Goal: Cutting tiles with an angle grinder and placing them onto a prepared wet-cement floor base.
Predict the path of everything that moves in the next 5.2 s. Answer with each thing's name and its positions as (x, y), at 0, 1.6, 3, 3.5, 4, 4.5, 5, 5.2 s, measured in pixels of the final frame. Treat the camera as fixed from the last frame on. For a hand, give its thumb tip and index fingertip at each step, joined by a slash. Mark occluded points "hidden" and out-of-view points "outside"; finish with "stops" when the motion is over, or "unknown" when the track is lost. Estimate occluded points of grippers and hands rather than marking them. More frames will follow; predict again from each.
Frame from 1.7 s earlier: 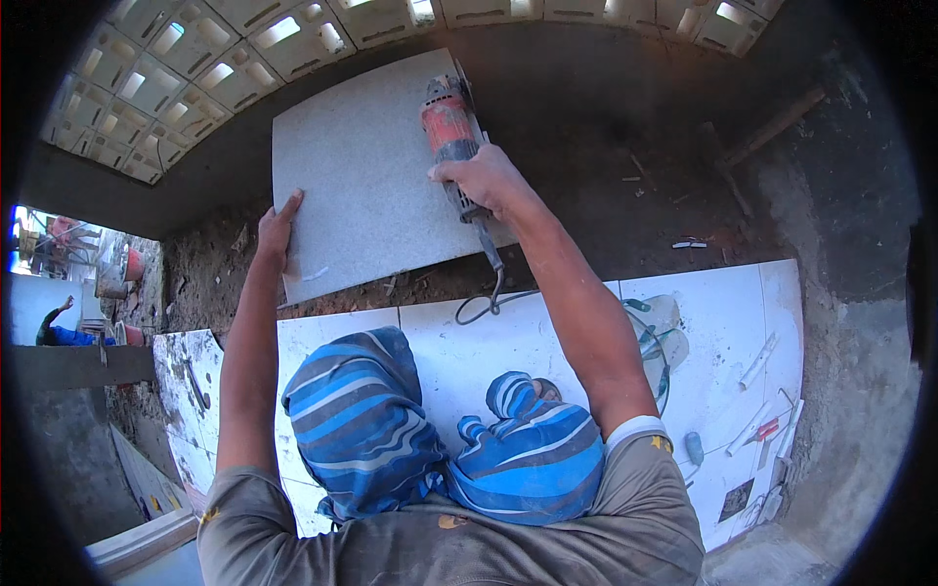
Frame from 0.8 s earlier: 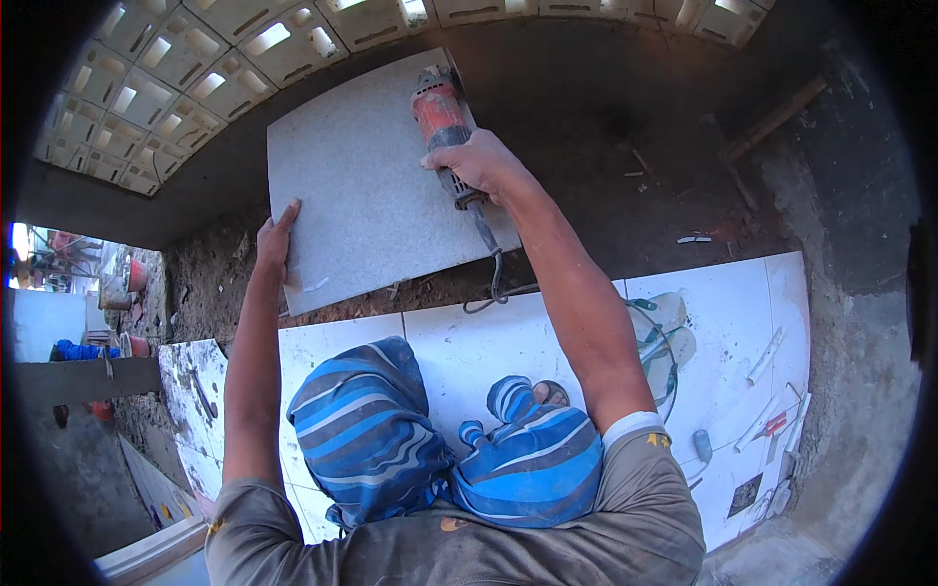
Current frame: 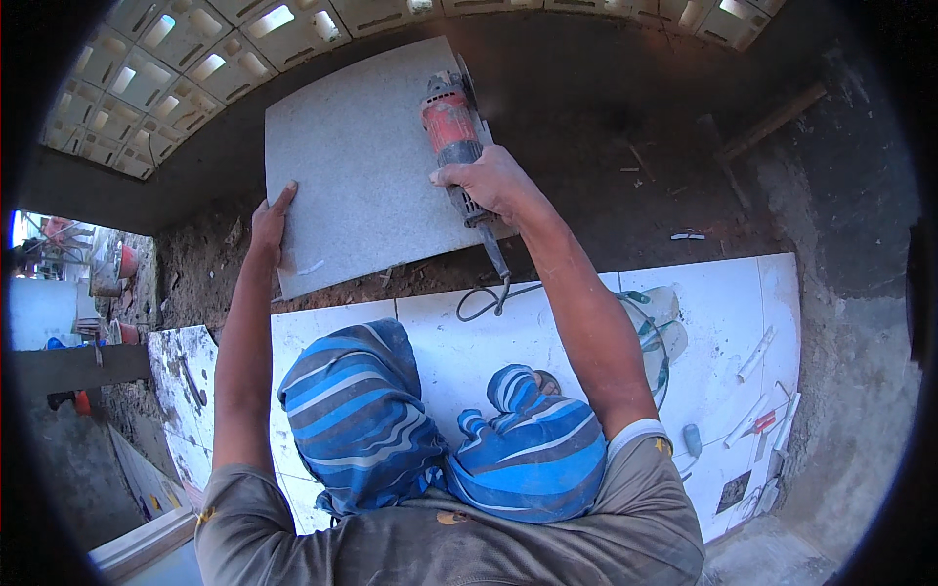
red corded angle grinder: (451, 133) (463, 166) (451, 137) (438, 86) (449, 133) (457, 160) (463, 173) (464, 178)
right hand: (438, 181)/(457, 183) (450, 221)/(468, 221) (440, 187)/(457, 191) (420, 124)/(437, 132) (436, 181)/(458, 191) (446, 214)/(465, 219) (451, 229)/(467, 226) (453, 233)/(469, 230)

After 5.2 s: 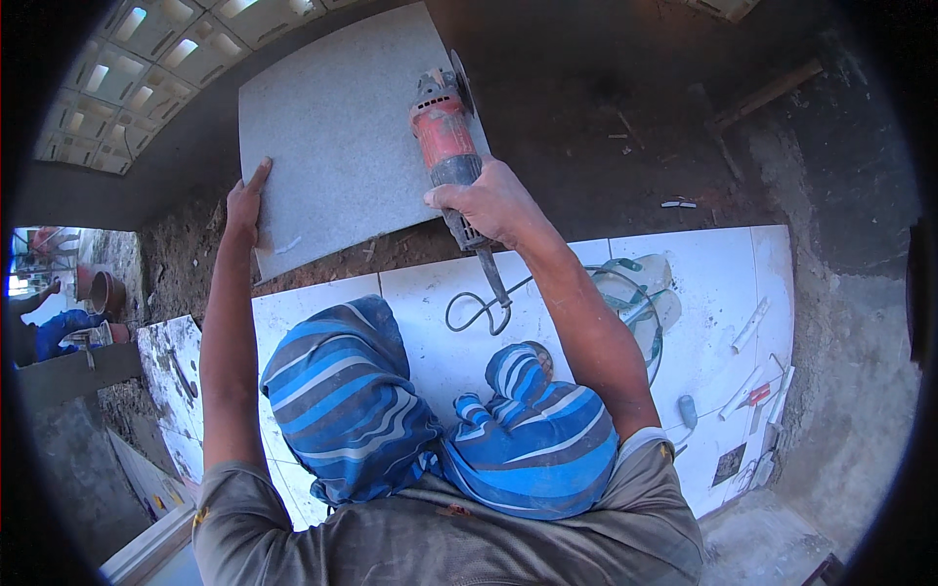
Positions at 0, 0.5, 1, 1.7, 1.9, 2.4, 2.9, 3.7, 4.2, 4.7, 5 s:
red corded angle grinder: (446, 142) (448, 154) (456, 165) (458, 180) (459, 181) (462, 192) (464, 202) (462, 189) (437, 106) (441, 130) (451, 164)
right hand: (435, 200)/(453, 197) (439, 216)/(458, 213) (445, 227)/(463, 220) (445, 242)/(468, 236) (448, 244)/(468, 231) (450, 254)/(475, 233) (452, 267)/(482, 242) (452, 250)/(472, 234) (423, 157)/(440, 158) (429, 185)/(450, 185) (442, 222)/(460, 214)

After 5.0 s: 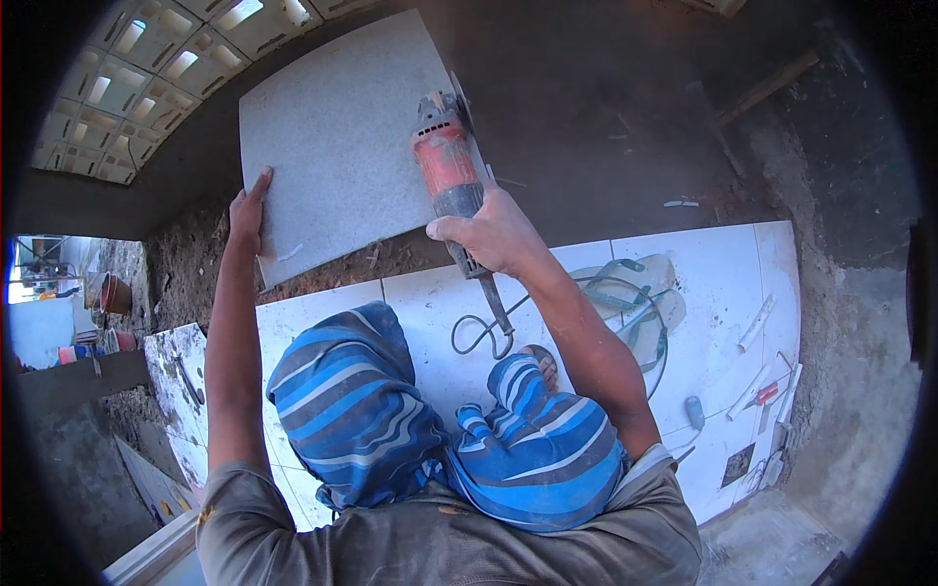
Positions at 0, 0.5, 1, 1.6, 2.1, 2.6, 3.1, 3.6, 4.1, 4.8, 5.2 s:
red corded angle grinder: (448, 168) (457, 192) (464, 205) (469, 219) (471, 228) (474, 238) (478, 243) (473, 238) (477, 239) (461, 191) (468, 222)
right hand: (440, 226)/(459, 218) (449, 252)/(471, 228) (453, 267)/(478, 241) (460, 282)/(485, 254) (462, 293)/(489, 264) (466, 305)/(493, 269) (470, 312)/(496, 273) (465, 306)/(493, 272) (469, 304)/(493, 270) (451, 253)/(470, 236) (459, 284)/(483, 259)

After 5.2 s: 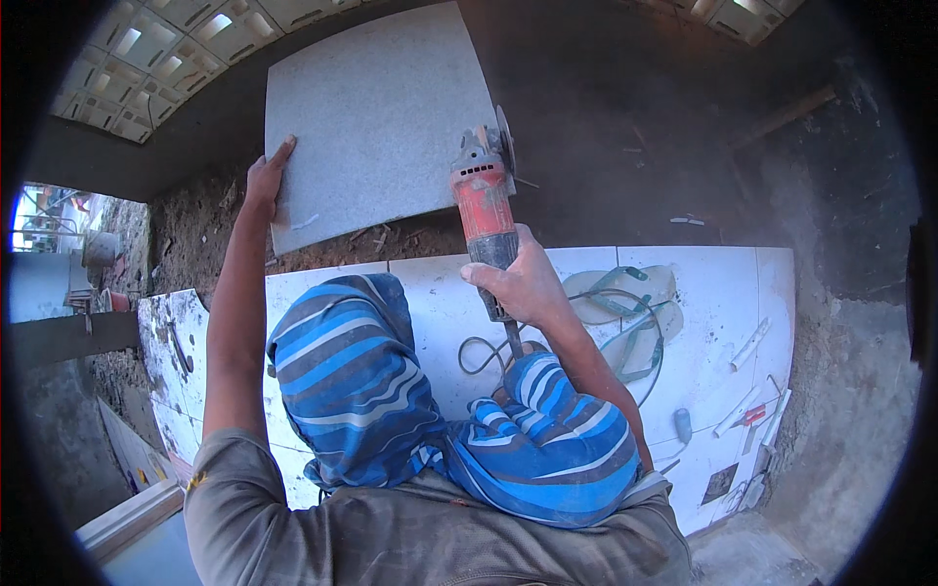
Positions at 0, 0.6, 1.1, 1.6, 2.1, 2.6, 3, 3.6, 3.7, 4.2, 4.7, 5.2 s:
large gray square tile: (381, 125) (382, 123) (389, 123) (370, 124) (370, 124) (370, 124) (370, 124) (379, 123) (381, 123) (385, 126) (372, 113) (371, 180)
red corded angle grinder: (485, 209) (492, 223) (499, 235) (527, 223) (555, 165) (560, 169) (671, 205) (731, 343) (728, 345) (728, 348) (721, 360) (721, 360)
left hand: (294, 139)/(285, 155) (296, 139)/(287, 155) (301, 139)/(294, 155) (347, 140)/(298, 128) (557, 209)/(527, 139) (498, 224)/(503, 174) (204, 201)/(202, 187) (254, 172)/(266, 179) (257, 171)/(268, 180) (255, 176)/(263, 177) (280, 149)/(286, 156) (233, 214)/(245, 257)
right hand: (471, 268)/(496, 248) (477, 285)/(503, 256) (483, 299)/(507, 265) (517, 278)/(531, 249) (536, 215)/(546, 182) (542, 209)/(565, 191) (652, 234)/(678, 235) (707, 359)/(732, 365) (704, 360)/(730, 369) (704, 352)/(730, 367) (605, 278)/(606, 265) (592, 178)/(581, 185)

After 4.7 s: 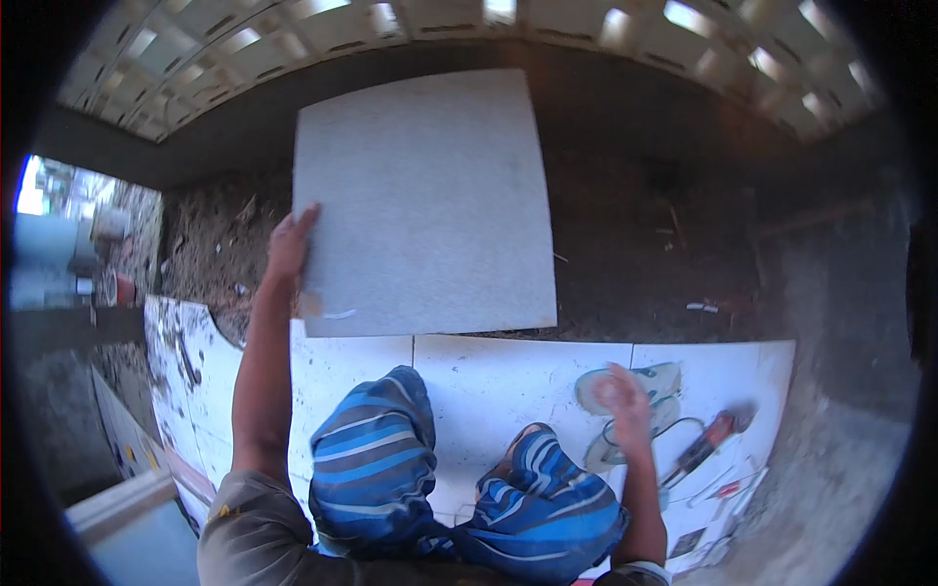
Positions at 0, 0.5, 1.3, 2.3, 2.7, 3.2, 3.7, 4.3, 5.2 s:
large gray square tile: (422, 205) (417, 281) hidden (39, 227) (47, 226) (34, 270) (53, 306) (71, 354) (135, 388)
left hand: (314, 207)/(319, 209) (271, 302)/(277, 328) (119, 468)/(152, 480) (64, 320)/(76, 326) (67, 257)/(75, 262) (74, 285)/(86, 293) (68, 319)/(79, 318) (82, 355)/(90, 346) (148, 364)/(151, 358)
right hand: (618, 386)/(621, 368) (637, 395)/(624, 372) unknown

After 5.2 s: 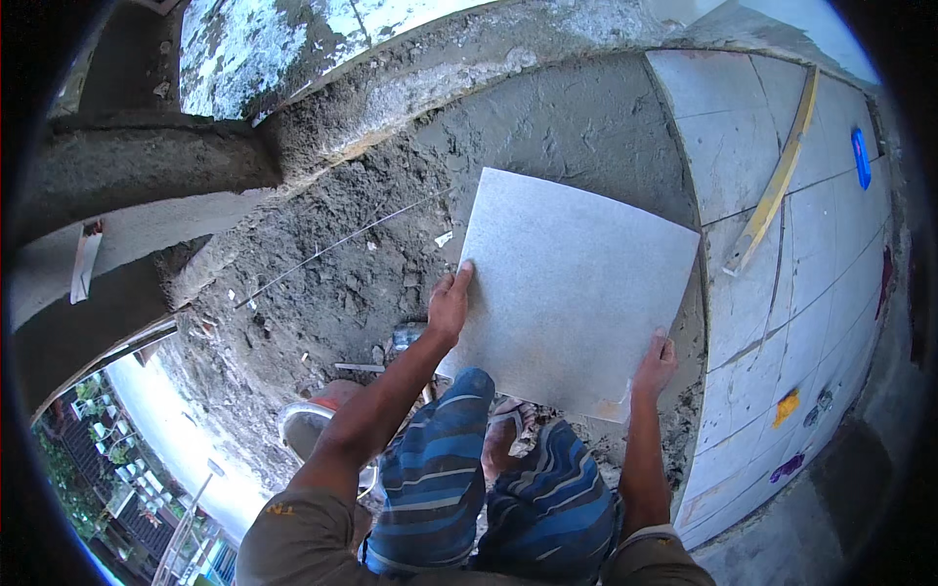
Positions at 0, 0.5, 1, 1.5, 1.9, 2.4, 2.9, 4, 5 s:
large gray square tile: (569, 293) (569, 285) (563, 287) (559, 283) (549, 287) (552, 271) (544, 278) (574, 173) (591, 164)
left hand: (466, 263)/(467, 283) (485, 253)/(481, 271) (477, 262)/(473, 277) (471, 262)/(468, 277) (459, 268)/(460, 286) (453, 250)/(457, 268) (445, 260)/(445, 282) (493, 201)/(492, 193) (520, 199)/(508, 203)
right hand: (661, 330)/(651, 346) (657, 332)/(644, 340) (649, 330)/(639, 339) (648, 327)/(638, 337) (640, 327)/(630, 340) (638, 311)/(629, 329) (633, 312)/(624, 329) (676, 171)/(678, 174) (681, 151)/(687, 141)

